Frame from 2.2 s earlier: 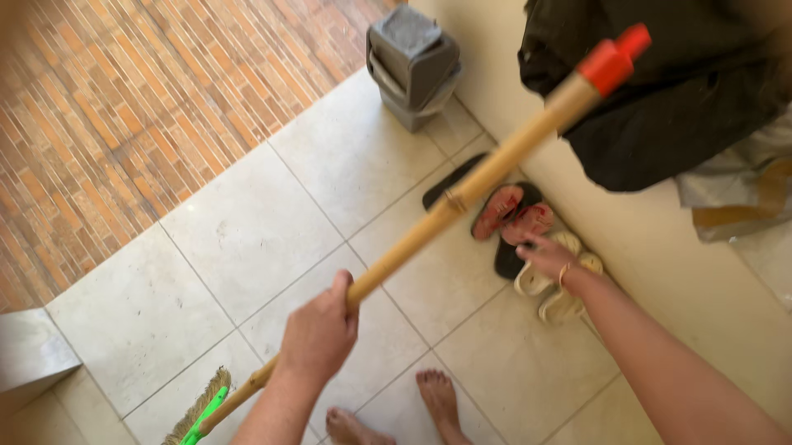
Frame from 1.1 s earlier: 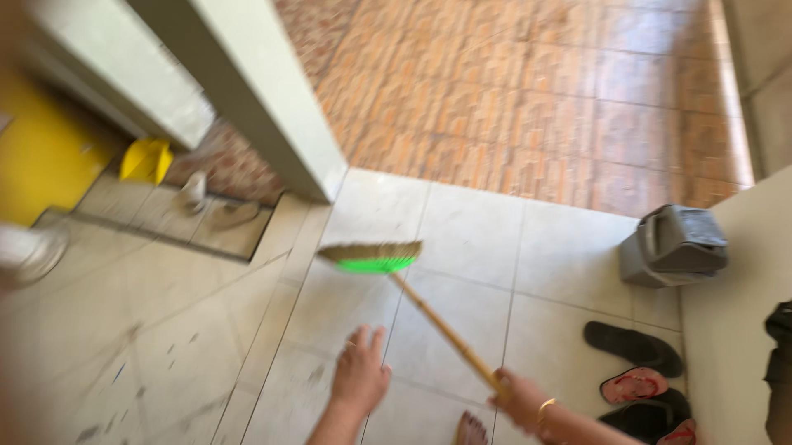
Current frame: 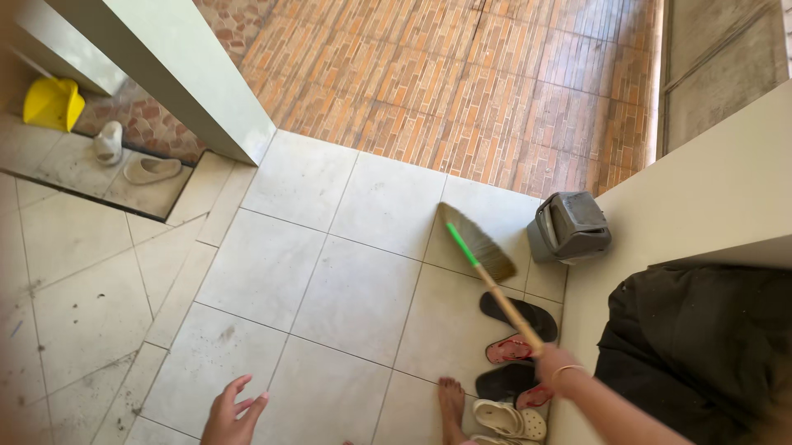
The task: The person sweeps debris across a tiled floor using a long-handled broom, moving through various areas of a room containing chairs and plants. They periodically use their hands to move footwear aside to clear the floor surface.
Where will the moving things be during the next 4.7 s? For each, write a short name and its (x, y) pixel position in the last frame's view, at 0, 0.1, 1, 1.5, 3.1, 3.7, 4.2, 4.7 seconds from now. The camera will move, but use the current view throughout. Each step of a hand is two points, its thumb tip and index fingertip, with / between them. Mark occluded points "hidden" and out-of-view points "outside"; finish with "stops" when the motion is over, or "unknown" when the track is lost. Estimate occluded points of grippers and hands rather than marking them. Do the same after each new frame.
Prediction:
bamboo-handled broom with green head: (507, 308) (489, 314) (479, 274) (464, 237) (362, 174) (340, 82) (297, 141) (254, 160)
left hand: (266, 398)/(248, 379) (288, 389)/(269, 374) (302, 388)/(281, 378) (279, 393)/(256, 386) (260, 287)/(237, 297) (234, 254)/(214, 272) (243, 275)/(225, 297) (277, 315)/(252, 337)
right hand: (537, 359)/(540, 360) (515, 367)/(521, 366) (500, 306)/(504, 305) (498, 264)/(495, 250) (387, 178)/(386, 176) (372, 68)/(369, 70) (312, 142)/(316, 139) (292, 130)/(279, 139)

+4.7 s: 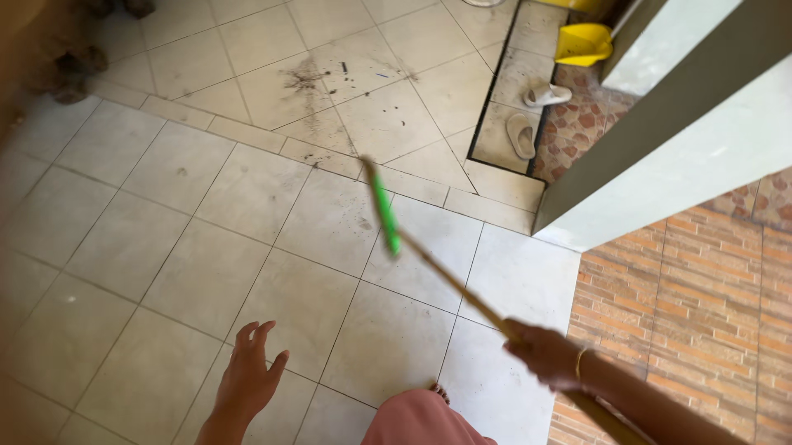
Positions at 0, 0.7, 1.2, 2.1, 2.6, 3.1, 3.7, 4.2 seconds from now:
bamboo-handled broom with green head: (470, 299) (439, 386) (469, 283) (404, 260) outside (331, 255) (179, 349) (255, 138)
left hand: (284, 352)/(270, 324) outside outside outside outside outside outside outside
right hand: (509, 353)/(503, 327) (473, 401)/(471, 390) (500, 305)/(493, 289) (445, 276)/(439, 262) outside (367, 260)/(363, 259) (220, 348)/(220, 341) (278, 148)/(280, 147)

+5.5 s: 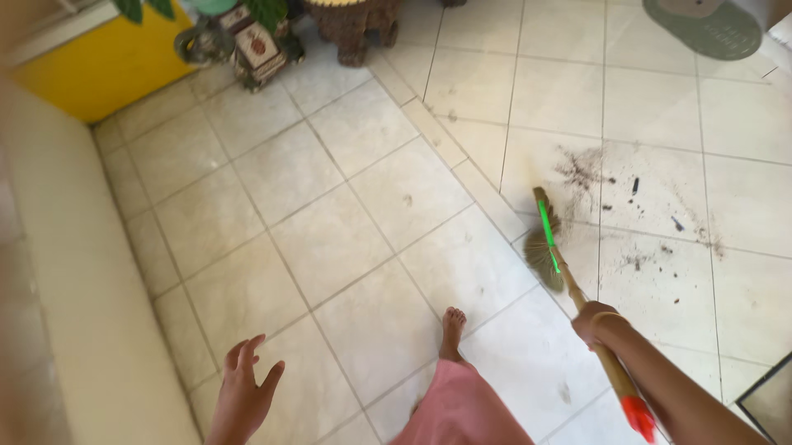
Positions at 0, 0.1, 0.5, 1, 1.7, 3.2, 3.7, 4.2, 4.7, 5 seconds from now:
bamboo-handled broom with green head: (578, 298) (587, 281) (451, 258) (596, 202) (512, 124) (532, 316) (590, 234) (601, 358) (615, 411) (737, 420)
left hand: (280, 365)/(262, 338) (293, 336)/(274, 311) (334, 234)/(315, 213) (338, 146)/(327, 129) (409, 58)/(410, 42) (743, 37)/(772, 41) (733, 72)/(755, 80) outside outside outside
right hand: (588, 338)/(594, 339) (596, 318)/(602, 318) (478, 281)/(467, 272) (603, 238)/(609, 238) (517, 151)/(517, 151) (510, 274)/(510, 293) (575, 223)/(562, 227) (570, 338)/(565, 349) (578, 387)/(580, 390) (700, 416)/(690, 416)

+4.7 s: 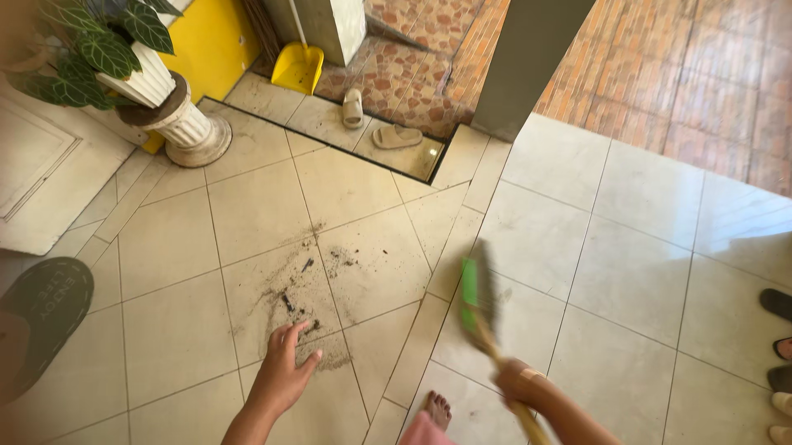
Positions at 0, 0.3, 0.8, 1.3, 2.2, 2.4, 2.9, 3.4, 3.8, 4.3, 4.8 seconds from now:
bamboo-handled broom with green head: (497, 357) (464, 317) (625, 276) (518, 219) (658, 184) (587, 174) (504, 118) (451, 97) (454, 49) (439, 33) (397, 59)
left hand: (317, 351)/(305, 323) (355, 316)/(341, 290) (399, 220)/(388, 199) (399, 183)/(386, 168) (449, 165)/(439, 150) (470, 164)/(455, 152) (458, 173)/(436, 162) (452, 121)/(433, 97) (461, 75)/(441, 52) (438, 42)/(432, 37) (402, 70)/(393, 69)
right hand: (509, 400)/(509, 395) (487, 348)/(488, 348) (640, 301)/(645, 303) (524, 235)/(527, 236) (669, 210)/(674, 210) (599, 183)/(597, 187) (530, 125)/(519, 128) (487, 97)/(475, 102) (484, 40)/(476, 49) outside outside

